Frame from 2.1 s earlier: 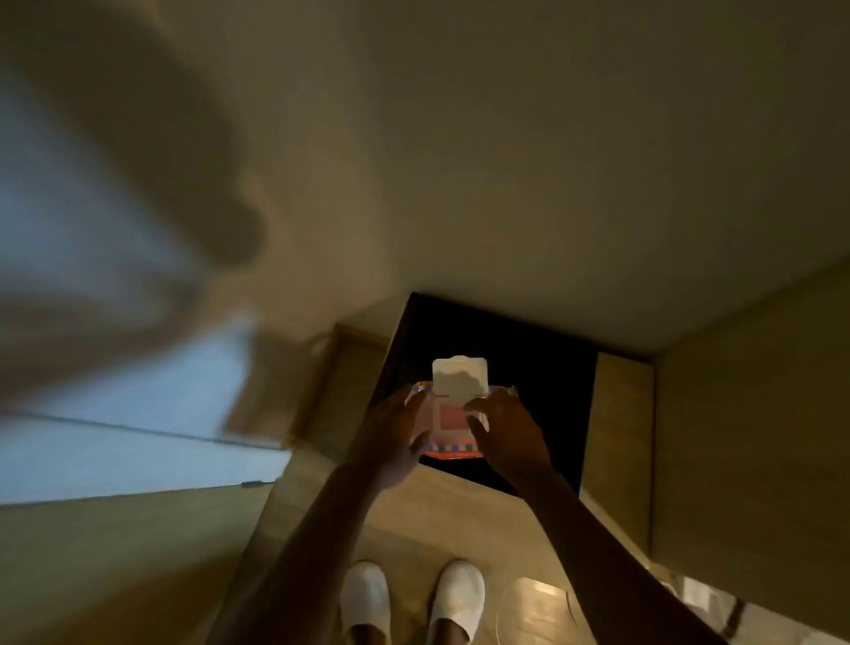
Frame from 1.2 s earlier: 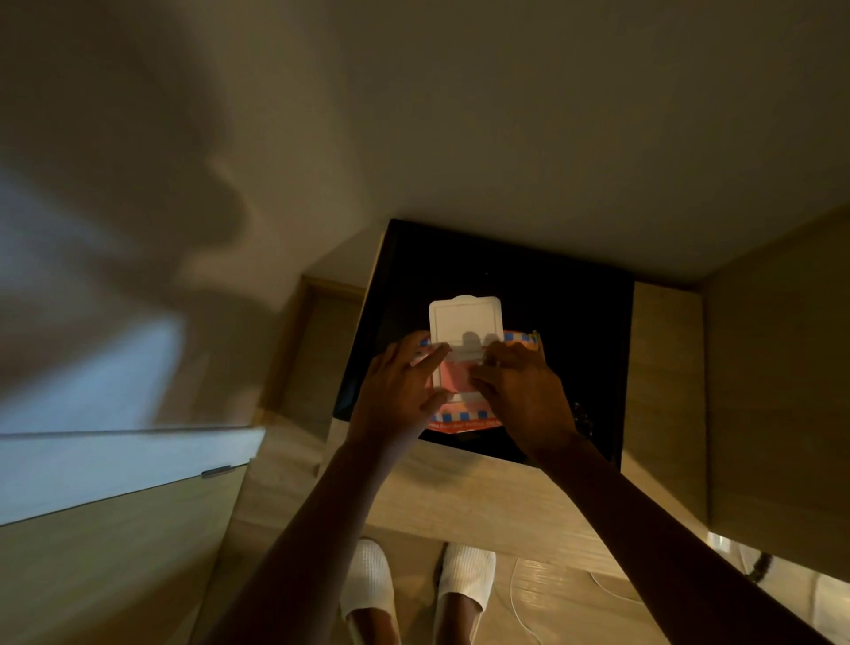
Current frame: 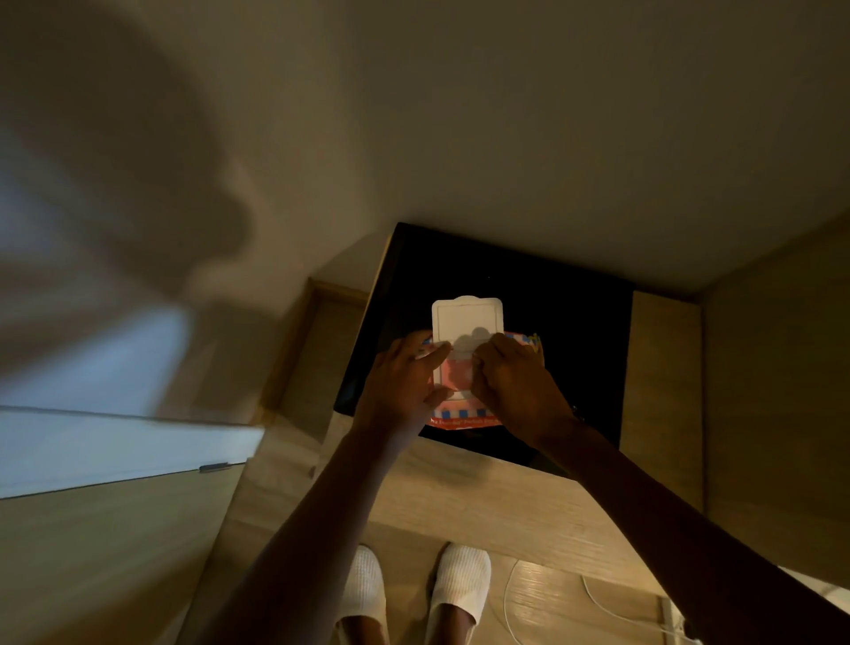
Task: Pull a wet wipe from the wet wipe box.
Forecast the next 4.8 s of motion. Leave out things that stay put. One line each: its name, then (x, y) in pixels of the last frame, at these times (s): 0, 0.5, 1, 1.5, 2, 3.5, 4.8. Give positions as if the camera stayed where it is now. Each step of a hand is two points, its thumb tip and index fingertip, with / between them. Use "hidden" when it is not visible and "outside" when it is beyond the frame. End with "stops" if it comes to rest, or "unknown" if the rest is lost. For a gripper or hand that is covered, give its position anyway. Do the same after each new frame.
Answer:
white wet wipe: hidden hidden hidden hidden (483, 366) (480, 352) (512, 338)
left hand: (451, 387)/(446, 338) (451, 386)/(447, 338) (456, 385)/(450, 338) (459, 383)/(447, 335) (455, 384)/(445, 338) (451, 378)/(450, 336) (484, 366)/(471, 346)
right hand: (472, 378)/(480, 365) (478, 393)/(479, 374) (476, 384)/(477, 372) (481, 376)/(480, 368) (502, 356)/(501, 348) (491, 379)/(511, 328) (533, 297)/(526, 303)

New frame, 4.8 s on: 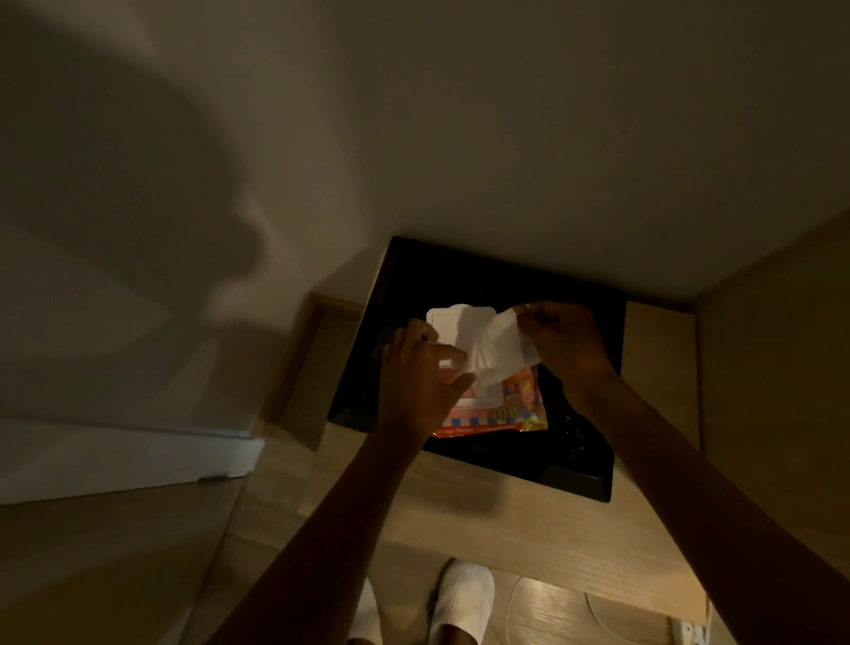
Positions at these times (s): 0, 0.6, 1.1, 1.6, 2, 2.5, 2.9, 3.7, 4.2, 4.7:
white wet wipe: (499, 346) (492, 354) (491, 340) (493, 342) (511, 352) (508, 359) (517, 361) (561, 302) (592, 276) (792, 149)
left hand: (473, 374)/(460, 355) (455, 332)/(456, 354) (464, 315)/(463, 335) (467, 339)/(461, 337) (465, 369)/(459, 357) (457, 351)/(456, 345) (456, 361)/(456, 358) (452, 379)/(450, 372) (446, 373)/(441, 357) (391, 384)/(404, 363)
right hand: (519, 306)/(512, 311) (515, 325)/(505, 330) (524, 306)/(520, 330) (517, 302)/(512, 322) (549, 301)/(532, 313) (518, 342)/(517, 338) (533, 330)/(526, 335) (625, 244)/(601, 238) (652, 183)/(623, 164) outside

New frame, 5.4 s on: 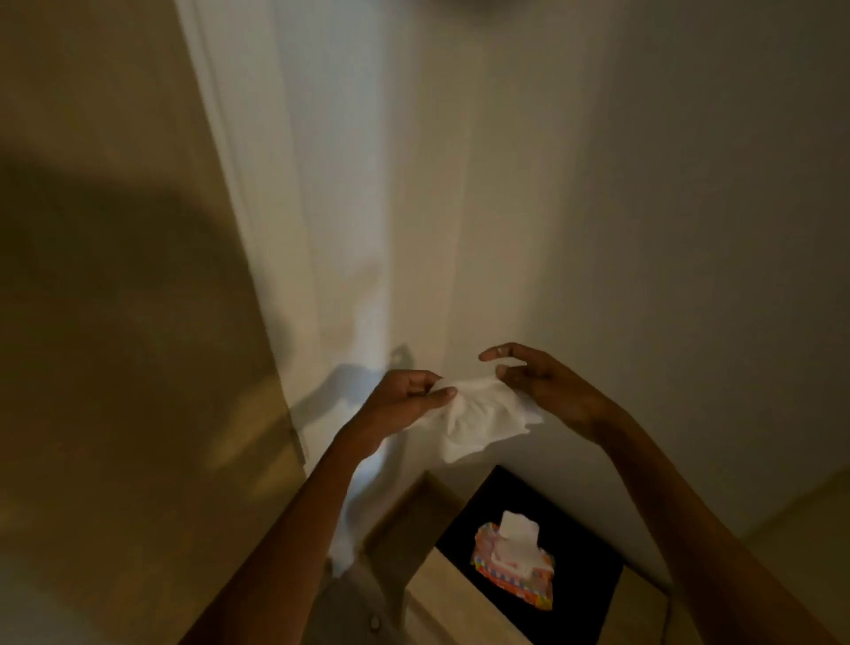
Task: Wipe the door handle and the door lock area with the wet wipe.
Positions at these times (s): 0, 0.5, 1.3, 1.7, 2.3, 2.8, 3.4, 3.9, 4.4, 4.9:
white wet wipe: (478, 414) (231, 456) outside outside outside outside outside outside outside outside
left hand: (453, 394)/(455, 393) (186, 427)/(190, 431) outside outside outside outside outside outside outside unknown
right hand: (498, 366)/(481, 362) (274, 416)/(269, 416) outside outside outside outside outside outside outside outside

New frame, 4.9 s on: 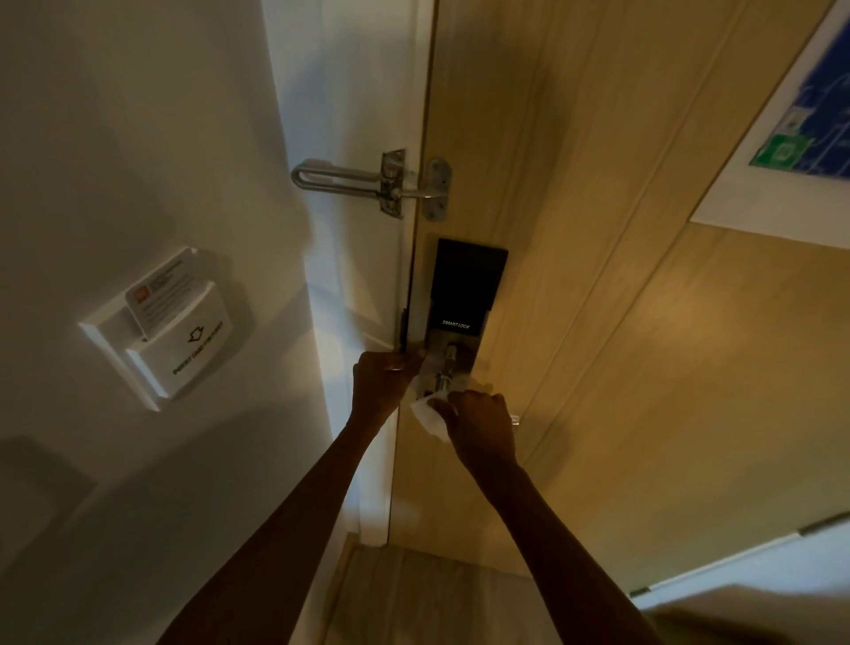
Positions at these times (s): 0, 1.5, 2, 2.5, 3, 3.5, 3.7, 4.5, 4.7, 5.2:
white wet wipe: (433, 416) (490, 432) (486, 431) (557, 428) (504, 424) (463, 411) (488, 420) (484, 417) (465, 412) (467, 415)
right hand: (437, 414)/(441, 408) (485, 423)/(484, 425) (481, 427)/(481, 430) (556, 406)/(549, 408) (484, 408)/(474, 412) (468, 423)/(470, 413) (496, 427)/(499, 418) (489, 430)/(492, 420) (471, 426)/(474, 418) (473, 429)/(476, 421)

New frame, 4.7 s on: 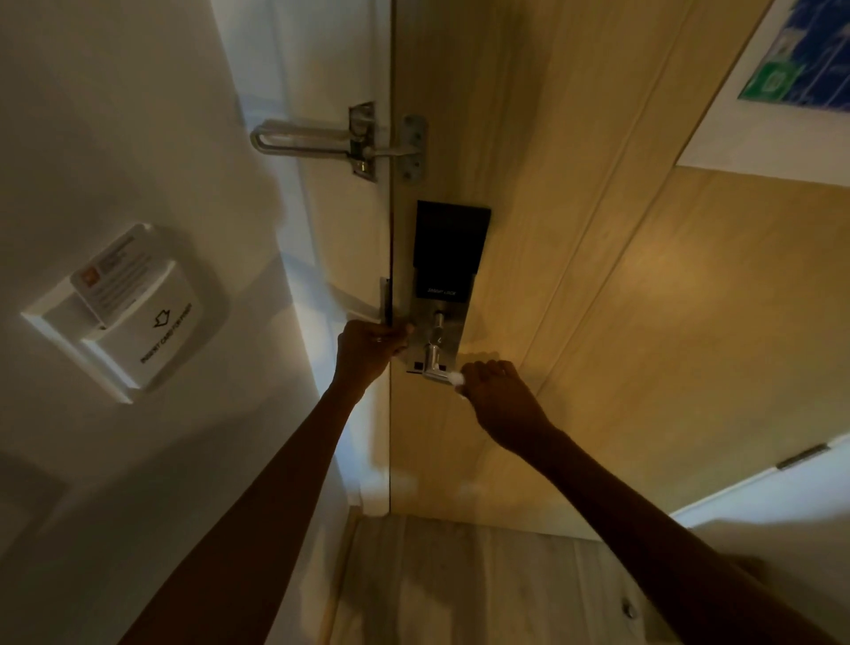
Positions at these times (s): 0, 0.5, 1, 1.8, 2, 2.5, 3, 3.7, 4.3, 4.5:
white wet wipe: (457, 380) (459, 383) (479, 384) (533, 397) (503, 401) (511, 359) (439, 353) (475, 366) (428, 367) (452, 379)
right hand: (463, 394)/(467, 386) (465, 396)/(469, 389) (490, 395)/(491, 382) (527, 380)/(528, 380) (510, 386)/(500, 389) (521, 347)/(518, 345) (437, 345)/(435, 349) (490, 362)/(483, 358) (429, 365)/(428, 363) (455, 383)/(453, 372)

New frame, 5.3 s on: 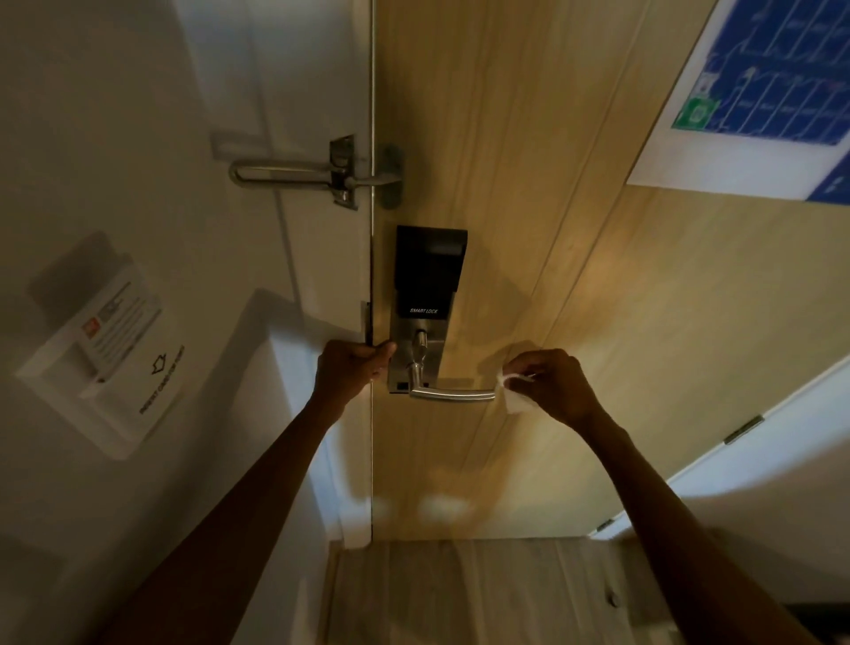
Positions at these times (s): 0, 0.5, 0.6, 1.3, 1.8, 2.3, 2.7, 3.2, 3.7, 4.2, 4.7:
white wet wipe: (513, 392) (447, 381) (445, 385) (424, 394) (425, 399) (433, 391) (507, 393) (493, 400) (498, 403) (427, 382) (473, 378)
right hand: (505, 384)/(503, 375) (445, 371)/(451, 362) (442, 373)/(443, 368) (422, 377)/(427, 386) (433, 376)/(437, 392) (440, 377)/(438, 397) (519, 385)/(507, 395) (497, 394)/(492, 392) (503, 399)/(502, 393) (434, 382)/(424, 378) (482, 374)/(472, 371)

